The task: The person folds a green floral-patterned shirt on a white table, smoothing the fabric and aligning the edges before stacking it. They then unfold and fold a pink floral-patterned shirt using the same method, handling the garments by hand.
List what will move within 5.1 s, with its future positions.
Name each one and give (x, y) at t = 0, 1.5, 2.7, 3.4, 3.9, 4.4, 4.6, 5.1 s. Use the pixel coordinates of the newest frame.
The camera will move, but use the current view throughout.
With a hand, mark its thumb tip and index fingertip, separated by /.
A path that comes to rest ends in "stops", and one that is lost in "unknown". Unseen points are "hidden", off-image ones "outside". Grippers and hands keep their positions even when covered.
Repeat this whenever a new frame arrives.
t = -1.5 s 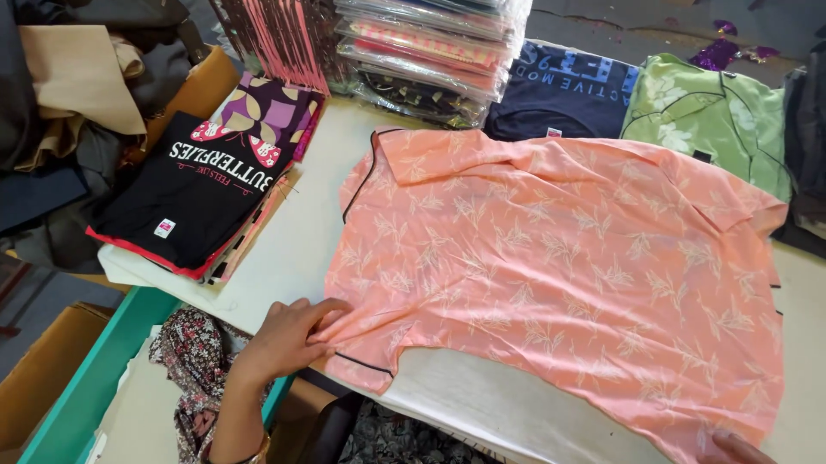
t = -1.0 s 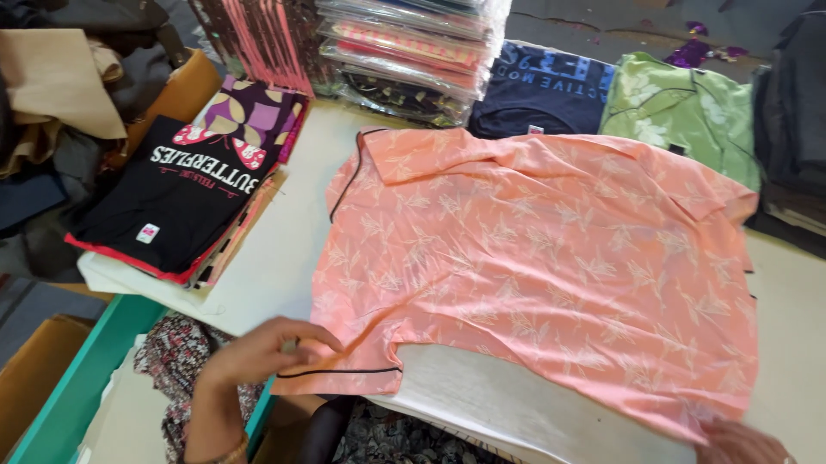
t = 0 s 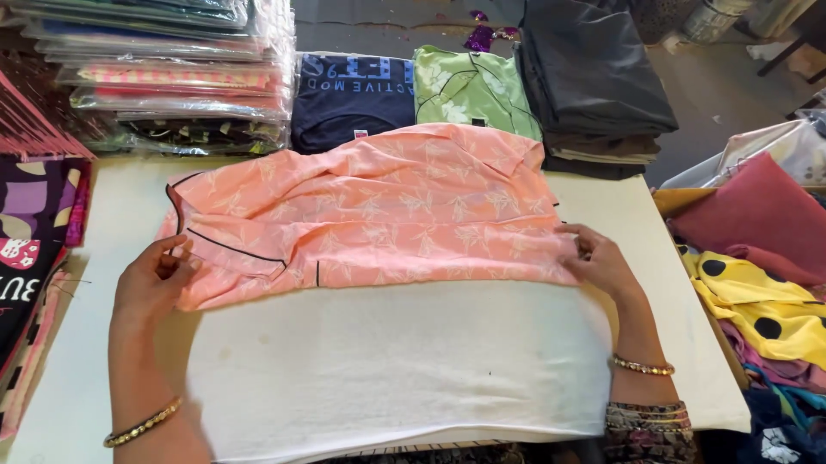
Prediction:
pink floral shirt with black piping: (381, 217) (401, 213) (383, 239) (364, 290) (360, 281) (369, 291) (372, 289) (363, 282)
left hand: (193, 265)/(186, 243) (179, 275)/(162, 264) (161, 337)/(165, 321) (164, 373)/(168, 345) (340, 356)/(348, 309) (299, 222)/(300, 196) (301, 220)/(296, 212) (287, 192)/(284, 194)
right hand: (559, 257)/(558, 228) (557, 278)/(549, 264) (582, 288)/(568, 281) (576, 360)/(560, 326) (550, 300)/(552, 257) (512, 208)/(513, 207) (516, 204)/(520, 200) (541, 148)/(541, 155)

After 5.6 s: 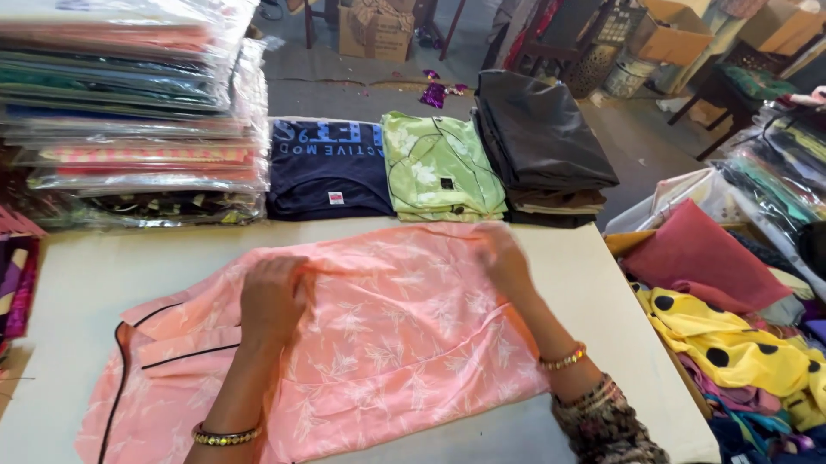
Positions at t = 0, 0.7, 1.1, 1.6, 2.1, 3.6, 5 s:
pink floral shirt with black piping: (336, 351) (326, 339) (341, 333) (351, 333) (350, 335) (347, 341) (361, 335)
left hand: (305, 274)/(304, 258) (407, 365)/(417, 335) (471, 373)/(471, 322) (541, 390)/(584, 371) (483, 349)/(508, 324) (190, 264)/(193, 248) (197, 238)/(177, 247)
right hand: (473, 247)/(478, 233) (526, 352)/(528, 317) (549, 373)/(569, 333) (546, 393)/(546, 335) (571, 379)/(581, 355) (501, 235)/(504, 222) (518, 233)/(518, 233)

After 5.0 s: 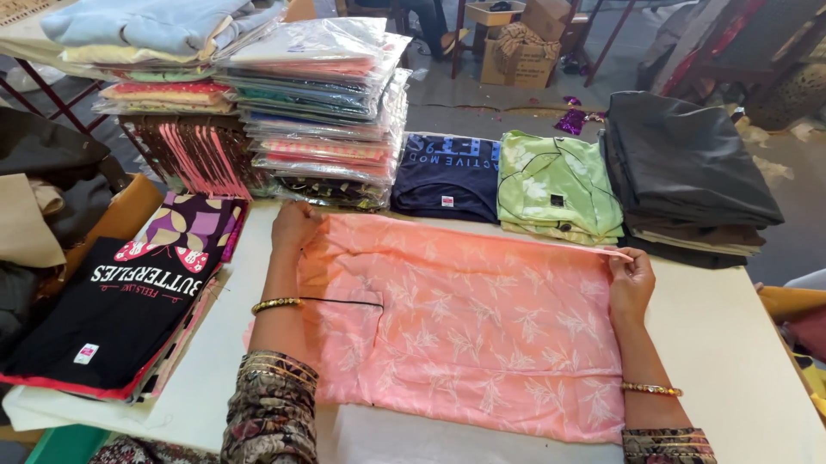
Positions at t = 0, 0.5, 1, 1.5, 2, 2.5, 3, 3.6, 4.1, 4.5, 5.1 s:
pink floral shirt with black piping: (439, 322) (435, 326) (439, 323) (455, 347) (438, 352) (457, 343) (457, 330) (456, 333) (459, 331) (450, 336) (456, 331)
left hand: (327, 219)/(312, 224) (346, 214)/(342, 201) (346, 209)/(371, 185) (313, 263)/(326, 253) (271, 350)/(275, 332) (302, 277)/(328, 254) (298, 239)/(311, 228) (325, 326)/(321, 298) (328, 363)/(354, 354) (338, 349)/(369, 342) (352, 264)/(356, 253)
right hand: (615, 252)/(615, 252) (615, 254)/(615, 253) (616, 256)/(616, 254) (641, 299)/(642, 294) (630, 350)/(625, 330) (595, 303)/(600, 289) (612, 274)/(619, 273) (555, 307)/(555, 281) (522, 318)/(518, 289) (381, 361)/(370, 297) (427, 287)/(435, 261)

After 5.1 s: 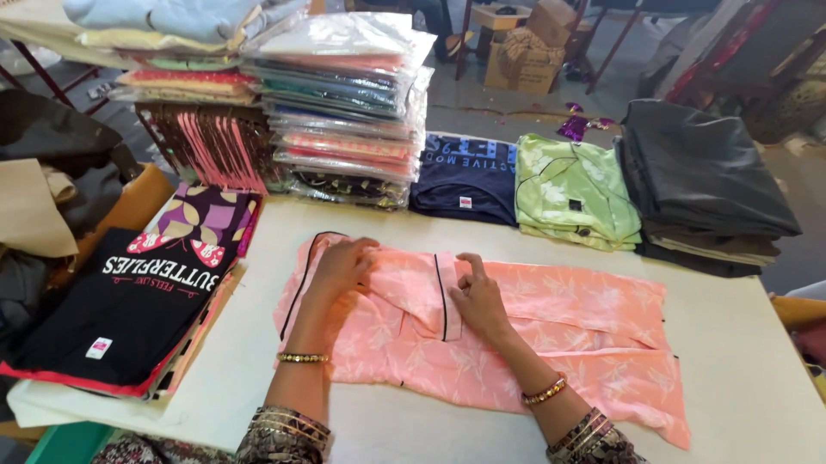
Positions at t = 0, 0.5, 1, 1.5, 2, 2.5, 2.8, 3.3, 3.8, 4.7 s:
pink floral shirt with black piping: (480, 333) (471, 331) (443, 332) (442, 328) (464, 332) (475, 336) (473, 341) (473, 337) (462, 327) (435, 319)
left hand: (374, 264)/(378, 252) (396, 266)/(401, 256) (442, 320)/(445, 282) (442, 317)/(451, 283) (418, 320)/(425, 313) (400, 340)/(404, 333) (429, 357)/(431, 346) (426, 368)/(420, 347) (419, 329)/(404, 316) (481, 399)/(498, 345)
right hand: (453, 289)/(460, 262) (445, 292)/(443, 283) (549, 305)/(556, 270) (653, 326)/(658, 300) (645, 370)/(645, 361) (643, 367)/(642, 356) (649, 374)/(650, 367) (659, 371)/(660, 363) (652, 341)/(654, 334) (669, 399)/(663, 392)

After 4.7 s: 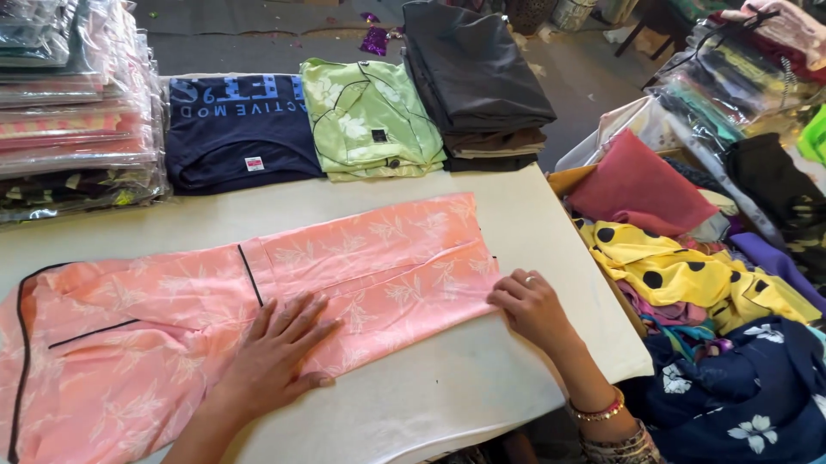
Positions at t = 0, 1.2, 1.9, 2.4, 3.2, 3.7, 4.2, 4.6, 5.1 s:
pink floral shirt with black piping: (258, 316) (269, 312) (276, 309) (266, 310) (265, 314) (272, 311) (296, 294) (294, 292) (280, 299)
left hand: (334, 380)/(337, 318) (438, 295)/(449, 267) (475, 248)/(482, 237) (465, 257)/(461, 233) (450, 259)/(452, 225) (440, 251)/(454, 236) stops
right hand: (497, 305)/(491, 301) (490, 242)/(492, 226) (480, 246)/(489, 235) (471, 247)/(480, 239) (486, 244)/(476, 229) (473, 234)/(473, 231) (481, 248)/(489, 245) (484, 267)/(484, 252) (485, 267)/(479, 256)

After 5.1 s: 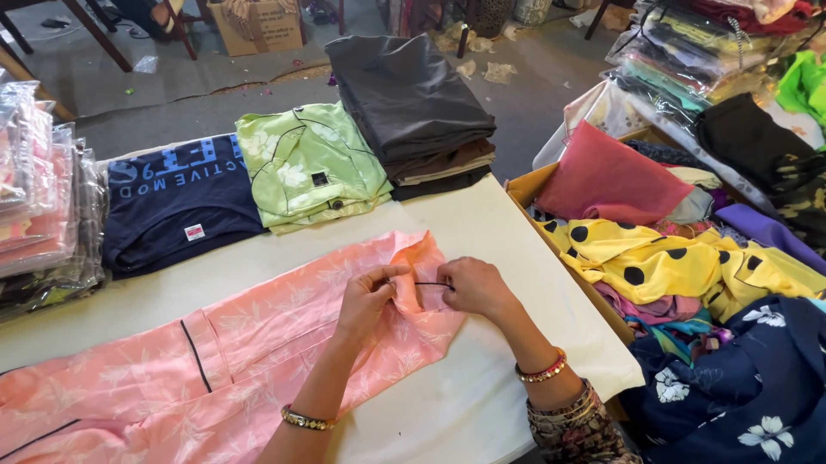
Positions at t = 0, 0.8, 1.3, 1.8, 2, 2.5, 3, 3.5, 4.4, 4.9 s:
pink floral shirt with black piping: (230, 371) (224, 372) (225, 371) (212, 387) (203, 395) (175, 413) (171, 411) (174, 412) (148, 414) (122, 427)
left hand: (395, 288)/(407, 272) (401, 287)/(414, 273) (415, 296)/(427, 264) (414, 307)/(416, 277) (415, 303)/(405, 276) (286, 318)/(331, 294) (266, 327)/(315, 299) (291, 330)/(289, 306) (269, 335)/(290, 309) (259, 409)/(256, 386)
right hand: (451, 298)/(444, 286) (433, 272)/(444, 257) (449, 255)/(450, 245) (424, 292)/(443, 270) (414, 289)/(426, 273) (339, 314)/(330, 299) (322, 359)/(297, 322) (340, 356)/(319, 319) (296, 333)/(288, 290) (227, 313)/(189, 318)

